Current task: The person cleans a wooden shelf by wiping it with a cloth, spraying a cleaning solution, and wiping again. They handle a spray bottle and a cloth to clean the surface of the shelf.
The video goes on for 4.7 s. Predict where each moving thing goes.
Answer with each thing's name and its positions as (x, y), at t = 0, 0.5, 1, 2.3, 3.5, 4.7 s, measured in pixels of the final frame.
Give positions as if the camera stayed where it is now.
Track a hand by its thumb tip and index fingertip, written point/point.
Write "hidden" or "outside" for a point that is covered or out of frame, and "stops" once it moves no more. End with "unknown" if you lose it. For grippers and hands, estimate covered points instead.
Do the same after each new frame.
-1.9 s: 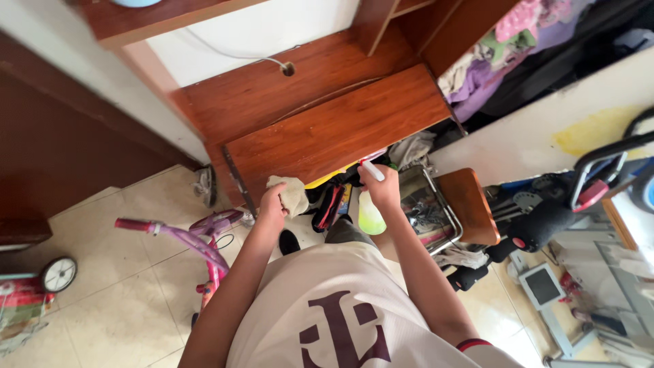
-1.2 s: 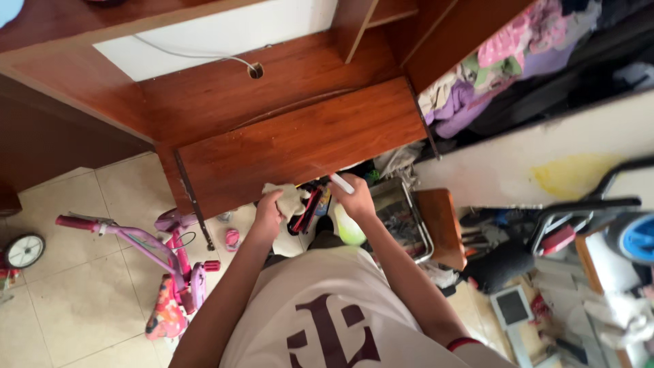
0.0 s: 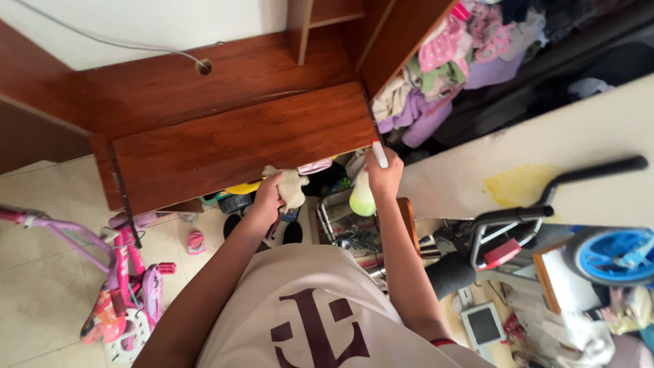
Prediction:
spray bottle with yellow-green liquid: (364, 190) (357, 223) (273, 178) (108, 88) stops
beige cleaning cloth: (289, 188) (302, 188) (254, 204) (185, 151) (101, 172) (226, 131)
left hand: (279, 173)/(288, 175) (296, 179)/(298, 178) (232, 192)/(243, 192) (180, 173)/(187, 153) (152, 228)/(156, 236) (186, 133)/(193, 117)
right hand: (368, 151)/(370, 159) (356, 181)/(356, 188) (256, 157)/(262, 154) (202, 167)/(191, 166) (129, 186)/(125, 157) (261, 143)/(254, 139)

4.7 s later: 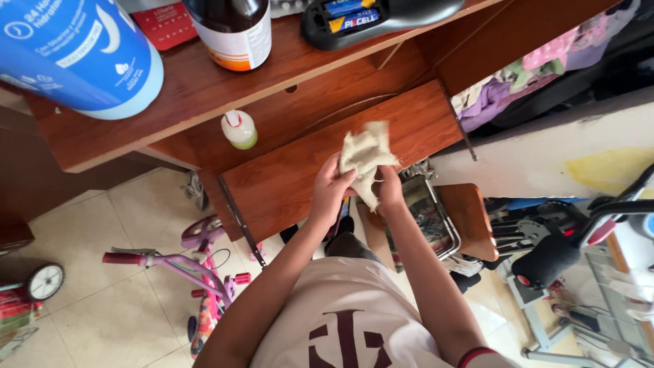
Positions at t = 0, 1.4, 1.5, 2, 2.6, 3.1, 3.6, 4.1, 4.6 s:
beige cleaning cloth: (366, 159) (347, 156) (371, 135) (434, 106) (425, 132) (248, 203) (340, 181) stops
left hand: (354, 172)/(351, 153) (356, 232)/(360, 205) (360, 223)/(368, 203) (376, 189)/(382, 175) (322, 214)/(318, 199) (272, 247)/(264, 245) (267, 246)/(260, 236) (274, 252)/(265, 244) (274, 249)/(265, 239)
right hand: (387, 164)/(374, 160) (349, 155)/(354, 127) (377, 135)/(386, 110) (433, 119)/(454, 102) (420, 136)/(449, 123) (254, 236)/(240, 212) (342, 193)/(356, 169) (337, 199)/(360, 178) (335, 196)/(359, 174)

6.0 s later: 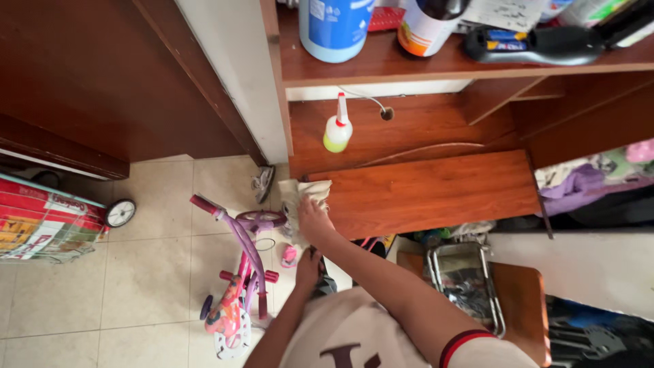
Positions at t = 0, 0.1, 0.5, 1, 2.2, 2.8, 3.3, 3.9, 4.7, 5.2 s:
beige cleaning cloth: (302, 203) (303, 211) (347, 194) (364, 189) (391, 183) (378, 198) (351, 226) (386, 181) (367, 195) (412, 178)
left hand: (319, 252)/(320, 253) (319, 247)/(321, 251) (320, 235)/(299, 218) (348, 225)/(339, 210) (371, 190)/(369, 187) (368, 215)/(370, 187) (356, 201)/(352, 165) (348, 147)/(349, 132) (345, 222)/(335, 212) (383, 161)/(382, 153)
right hand: (305, 220)/(301, 203) (307, 234)/(304, 226) (368, 205)/(372, 197) (370, 209)/(371, 203) (415, 171)/(403, 176) (397, 179)/(402, 170) (362, 204)/(357, 202) (462, 145)/(444, 140) (377, 218)/(375, 216) (429, 184)/(428, 169)

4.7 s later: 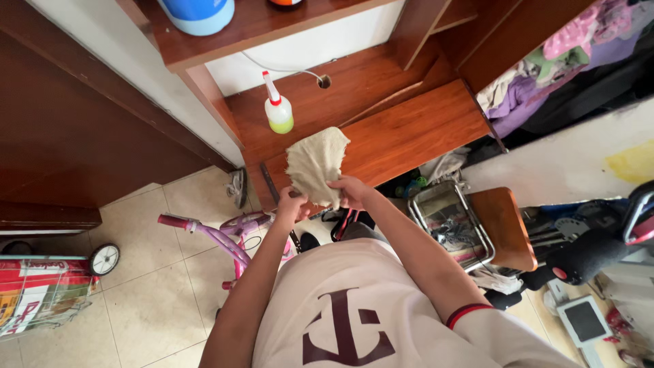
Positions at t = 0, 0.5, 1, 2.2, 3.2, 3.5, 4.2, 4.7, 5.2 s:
beige cleaning cloth: (317, 166) (343, 134) (325, 165) (334, 153) (437, 127) (393, 127) (381, 167) (278, 202) (388, 196)
left hand: (305, 196)/(295, 190) (314, 127)/(311, 120) (293, 182)/(290, 170) (330, 202)/(314, 174) (393, 180)/(393, 162) (317, 225)/(301, 211) (293, 237)/(290, 232) (267, 223)/(260, 216) (379, 195)/(377, 183)
right hand: (329, 183)/(328, 182) (357, 134)/(354, 121) (328, 195)/(323, 204) (328, 166)/(333, 138) (448, 121)/(456, 103) (381, 128)/(389, 111) (351, 153)/(346, 141) (267, 217)/(260, 215) (389, 190)/(380, 191)

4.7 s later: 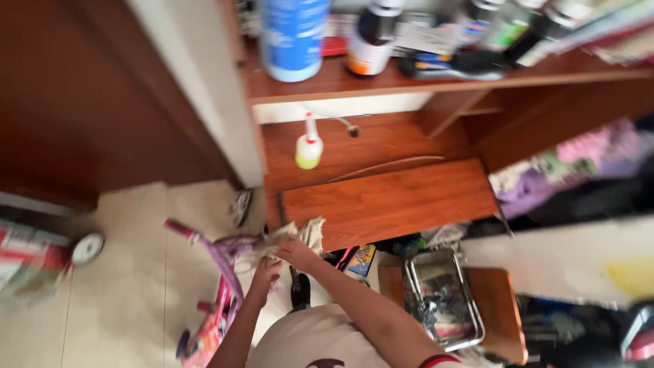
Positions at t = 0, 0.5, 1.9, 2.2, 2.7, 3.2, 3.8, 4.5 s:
beige cleaning cloth: (294, 240) (411, 259) outside outside outside outside stops
left hand: (280, 260)/(273, 251) (400, 255)/(399, 242) outside outside outside outside outside outside
right hand: (280, 253)/(273, 250) (412, 252)/(402, 251) outside outside outside outside outside (447, 338)/(442, 331)

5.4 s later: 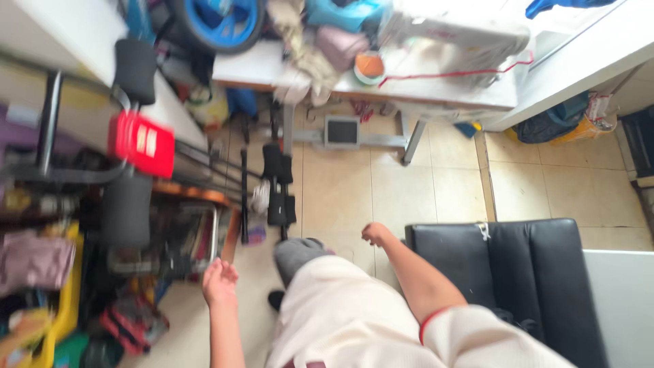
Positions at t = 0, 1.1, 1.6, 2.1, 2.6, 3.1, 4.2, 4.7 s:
round green soap tub: (369, 71) (345, 107) (298, 176) (226, 282) outside outside outside outside
orange sponge: (369, 65) (343, 103) (296, 170) (225, 271) outside outside outside outside
left hand: (219, 261)/(218, 255) (256, 301)/(250, 300) (284, 320)/(279, 318) outside outside outside outside outside
right hand: (359, 235)/(358, 231) (335, 123)/(349, 86) unknown

